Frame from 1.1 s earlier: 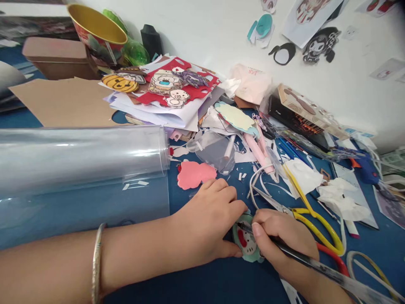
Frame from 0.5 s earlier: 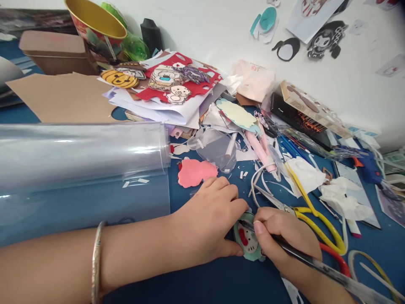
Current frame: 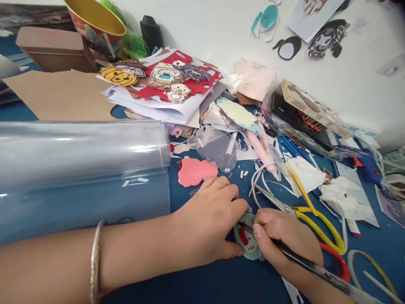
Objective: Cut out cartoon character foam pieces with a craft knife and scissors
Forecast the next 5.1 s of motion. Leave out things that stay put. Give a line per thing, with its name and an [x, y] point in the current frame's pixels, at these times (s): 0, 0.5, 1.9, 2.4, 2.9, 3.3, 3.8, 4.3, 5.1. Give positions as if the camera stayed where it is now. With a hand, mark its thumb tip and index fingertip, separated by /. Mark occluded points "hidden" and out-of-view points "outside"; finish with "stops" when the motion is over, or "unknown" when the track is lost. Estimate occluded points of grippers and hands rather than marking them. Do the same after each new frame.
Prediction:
black and clear pen-style craft knife: [308, 265] [312, 264] [309, 261] [311, 257] [310, 256] [309, 257] [309, 256] [308, 260] [328, 255]
left hand: [240, 257]/[248, 214] [240, 256]/[248, 213] [239, 249]/[247, 215] [238, 251]/[248, 213] [238, 251]/[247, 215] [240, 250]/[247, 216] [239, 249]/[249, 213] [238, 250]/[248, 215] [240, 249]/[255, 201]
right hand: [256, 217]/[262, 244] [256, 216]/[266, 244] [256, 221]/[274, 253] [257, 220]/[276, 249] [256, 220]/[274, 251] [256, 218]/[270, 250] [254, 218]/[267, 248] [255, 216]/[266, 249] [274, 218]/[285, 246]

